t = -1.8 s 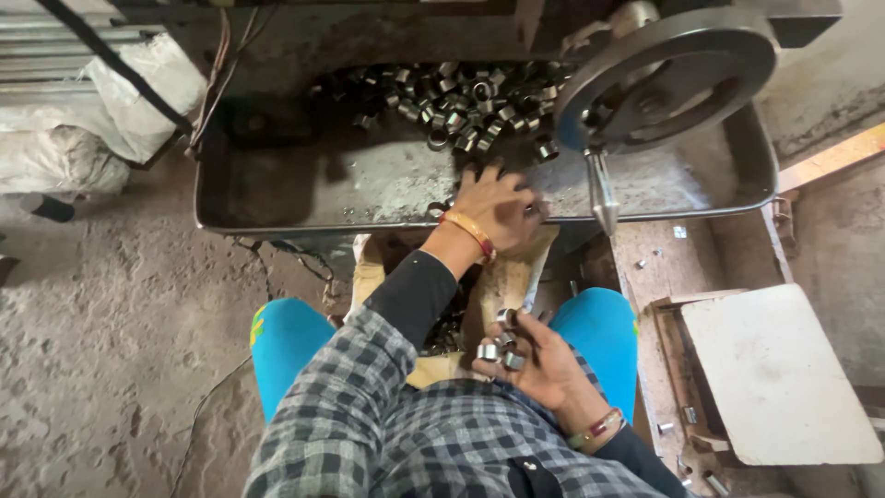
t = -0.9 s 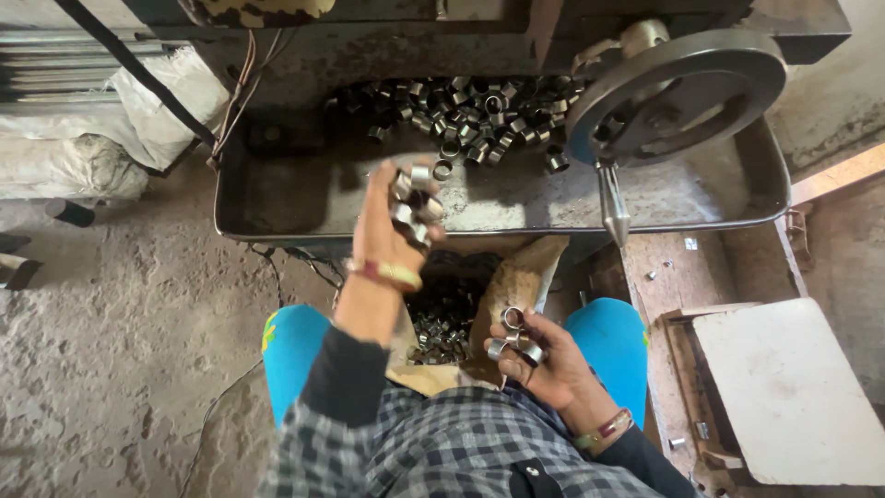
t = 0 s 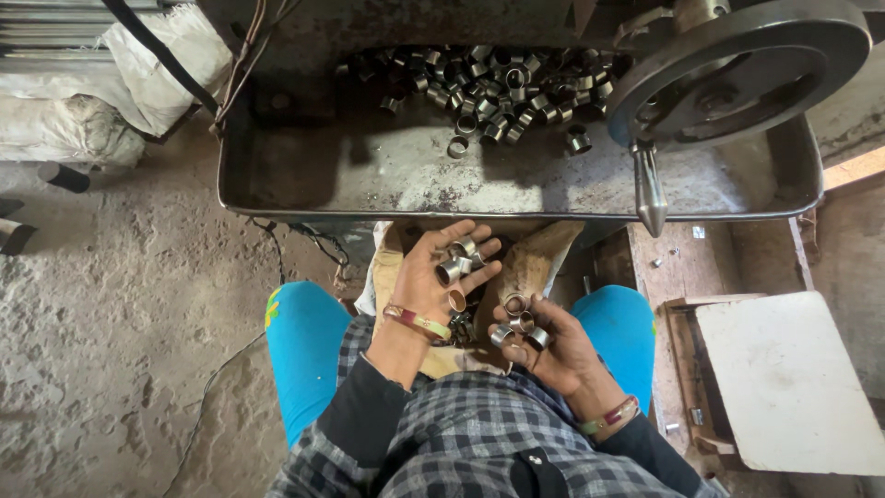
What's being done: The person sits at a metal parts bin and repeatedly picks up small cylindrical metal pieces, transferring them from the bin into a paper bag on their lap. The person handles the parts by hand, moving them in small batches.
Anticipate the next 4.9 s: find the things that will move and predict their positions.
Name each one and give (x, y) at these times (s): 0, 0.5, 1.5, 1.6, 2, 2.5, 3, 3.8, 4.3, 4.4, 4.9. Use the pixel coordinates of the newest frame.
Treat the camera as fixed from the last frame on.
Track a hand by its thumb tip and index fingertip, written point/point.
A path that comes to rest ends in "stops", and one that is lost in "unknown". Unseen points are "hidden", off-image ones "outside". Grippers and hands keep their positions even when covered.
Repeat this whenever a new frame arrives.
handful of steel rings: (519, 324) (519, 328) (472, 299) hidden hidden hidden hidden hidden hidden hidden hidden
handful of steel rings: hidden hidden hidden hidden hidden hidden (435, 140) (491, 253) hidden hidden hidden
left hand: (443, 233)/(467, 226) (461, 265)/(457, 262) (479, 312)/(466, 289) (464, 318)/(453, 287) (478, 263)/(477, 254) (482, 108)/(435, 89) (450, 129)/(449, 114) (484, 239)/(488, 234) (490, 252)/(479, 245) (490, 223)/(480, 218) (511, 176)/(508, 149)
right hand: (539, 298)/(513, 306) (540, 300)/(513, 307) (548, 274)/(533, 263) (582, 254)/(572, 246) (577, 165)/(614, 131) (578, 162)/(597, 155) (576, 157)/(597, 150) (581, 164)/(592, 160) (605, 178)/(593, 166) (590, 194)/(575, 174) (527, 193)/(548, 147)

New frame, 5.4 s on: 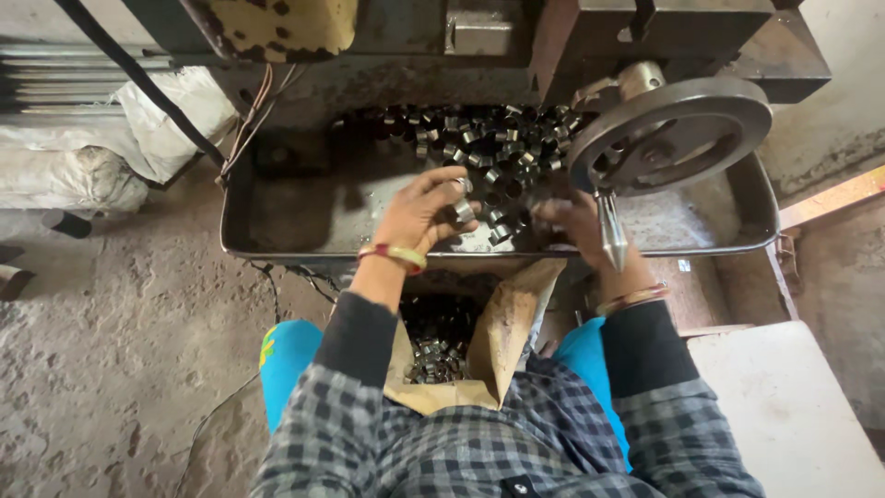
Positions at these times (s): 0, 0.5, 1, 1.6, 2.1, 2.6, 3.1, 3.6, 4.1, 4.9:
handful of steel rings: (462, 203) (462, 291) (465, 295) hidden hidden hidden hidden hidden hidden hidden
handful of steel rings: (545, 216) (510, 262) (518, 287) (521, 311) (521, 315) (492, 328) hidden hidden hidden hidden
few steel rings: hidden (482, 228) (482, 228) (482, 228) (497, 237) (476, 302) (434, 257) hidden hidden hidden
handful of steel rings: hidden hidden hidden hidden hidden hidden hidden hidden (417, 208) (456, 346)
handful of steel rings: hidden hidden hidden hidden hidden hidden hidden hidden (550, 195) (494, 343)
left hand: (455, 188)/(464, 176) (445, 262)/(472, 256) (461, 294)/(469, 282) (494, 233)/(486, 208) (501, 244)/(513, 231) (462, 297)/(485, 276) (417, 255)/(437, 226) (408, 202)/(417, 187) (407, 201)/(426, 187) (448, 314)/(473, 307)
right hand: (541, 206)/(542, 186) (529, 231)/(499, 226) (530, 256)/(506, 248) (574, 271)/(511, 272) (570, 277)/(513, 276) (530, 286)/(482, 287) (506, 225)/(527, 177) (476, 217)/(487, 173) (568, 169)/(562, 166) (485, 353)/(475, 329)

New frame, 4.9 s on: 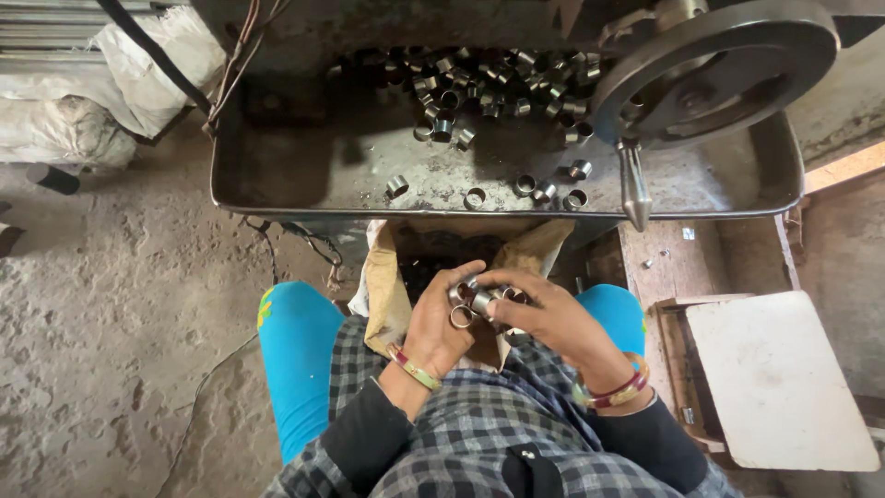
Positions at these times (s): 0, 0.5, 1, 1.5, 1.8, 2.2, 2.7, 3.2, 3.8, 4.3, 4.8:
handful of steel rings: (463, 303) (471, 305) (447, 284) hidden hidden hidden hidden hidden hidden hidden hidden
handful of steel rings: (503, 300) (563, 302) (569, 299) (537, 288) (505, 313) (487, 312) (482, 326) hidden hidden hidden hidden
steel ring: hidden hidden hidden hidden (562, 271) (590, 292) (532, 289) (576, 298) (590, 312) (593, 306) (588, 301)
handful of steel rings: hidden hidden hidden hidden hidden hidden hidden hidden hidden (514, 166) (453, 245)
left hand: (457, 271)/(482, 265) (465, 293)/(484, 267) (460, 277)/(458, 254) (465, 273)/(490, 276) (477, 279)/(505, 286) (467, 283)/(493, 280) (498, 310)/(495, 293) (459, 196)/(436, 169) (592, 191)/(581, 159) (535, 143)/(525, 141) (428, 219)/(444, 224)
right hand: (494, 309)/(484, 286) (581, 261)/(549, 271) (624, 258)/(563, 265) (604, 259)/(532, 250) (600, 249)/(539, 239) (617, 266)/(580, 266) (565, 281)/(539, 280) (596, 288)/(574, 277) (607, 298)/(592, 295) (609, 292)/(594, 288) (603, 277)/(577, 279)

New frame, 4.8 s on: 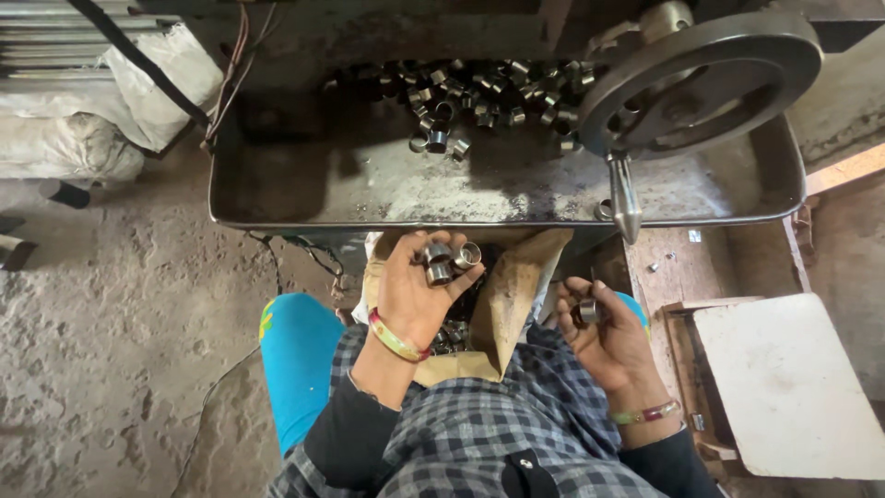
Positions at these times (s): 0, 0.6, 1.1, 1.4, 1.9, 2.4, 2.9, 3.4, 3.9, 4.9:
steel ring: (586, 311) (637, 268) hidden hidden hidden hidden hidden hidden hidden hidden
handful of steel rings: (445, 260) (425, 269) (447, 161) (452, 168) (450, 171) hidden hidden hidden hidden hidden
pile of steel rings: (484, 97) (484, 97) (484, 97) (484, 97) (484, 97) (484, 97) (472, 89) (499, 123) (482, 121) (483, 120)
left hand: (421, 234)/(437, 239) (447, 266)/(439, 248) (467, 155)/(452, 137) (467, 161)/(453, 145) (463, 165)/(452, 146) (465, 164)/(455, 144) (463, 157)/(452, 145) (465, 160)/(452, 154) stops
right hand: (601, 287)/(574, 289) (658, 280)/(649, 256) (884, 187)/outside (812, 129)/(834, 81) (726, 115)/(756, 71) (528, 158)/(541, 132) (514, 94)/(524, 57) (531, 156)/(522, 135) (499, 122)/(511, 81) (645, 210)/(647, 195)

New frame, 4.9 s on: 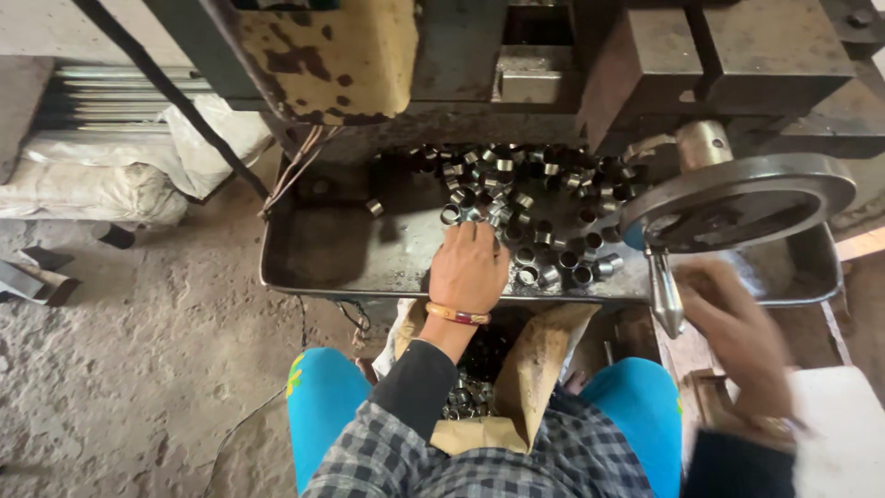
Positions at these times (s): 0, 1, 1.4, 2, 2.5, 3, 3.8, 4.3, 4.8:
pile of steel rings: (526, 210) (521, 211) (524, 218) (509, 197) (508, 214) (507, 243) (507, 228) stops
handful of steel rings: hidden hidden hidden hidden hidden hidden hidden (398, 165) (427, 213)
left hand: (502, 245)/(488, 242) (469, 166)/(443, 151) (483, 142)/(468, 139) (512, 168)/(484, 155) (465, 161)/(449, 146) (431, 159)/(414, 151) (481, 182)/(461, 156) (415, 170)/(412, 159) (403, 188)/(400, 177)
right hand: (681, 298)/(682, 281) (570, 197)/(597, 181) (527, 180)/(555, 145) (520, 206)/(532, 156) (560, 175)/(587, 158) (553, 173)/(571, 158) (549, 201)/(569, 157) (668, 171)/(662, 158) (663, 208)/(633, 203)

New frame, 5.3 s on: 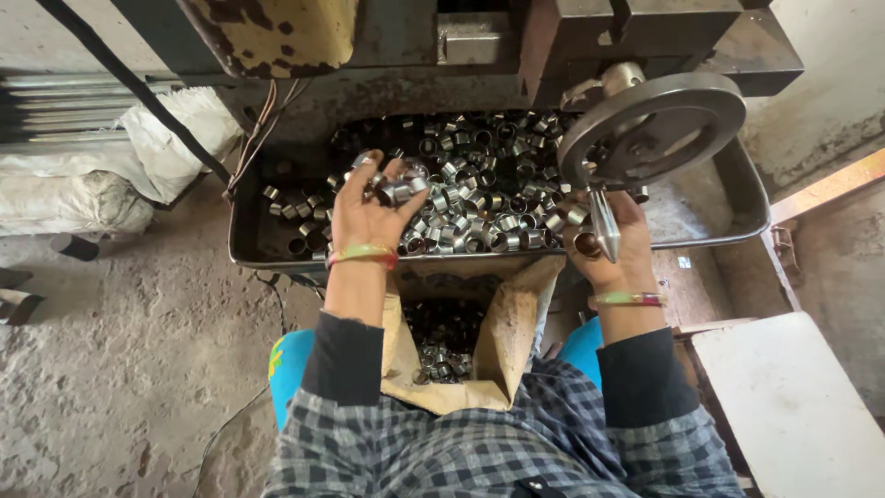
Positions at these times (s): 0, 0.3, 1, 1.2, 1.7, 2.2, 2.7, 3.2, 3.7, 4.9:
handful of steel rings: (391, 183) (417, 229) (456, 321) (443, 324) hidden hidden hidden hidden hidden hidden
handful of steel rings: (578, 228) (591, 267) (585, 350) (577, 354) (506, 346) (509, 344) (509, 326) (573, 339) (521, 386) (520, 358)
left hand: (367, 167)/(375, 158) (394, 218)/(406, 196) (447, 315)/(453, 295) (461, 334)/(462, 312) (472, 342)/(497, 326) (480, 346)/(493, 335) (491, 349)/(498, 340) (463, 300)/(449, 278) (573, 268)/(562, 216) (428, 307)/(458, 305)
right hand: (610, 179)/(589, 181) (612, 223)/(596, 224) (596, 308)/(574, 292) (586, 311)/(564, 295) (512, 299)/(500, 278) (513, 305)/(505, 284) (511, 303)/(516, 274) (581, 298)/(556, 308) (536, 350)/(512, 369) (541, 328)/(506, 338)

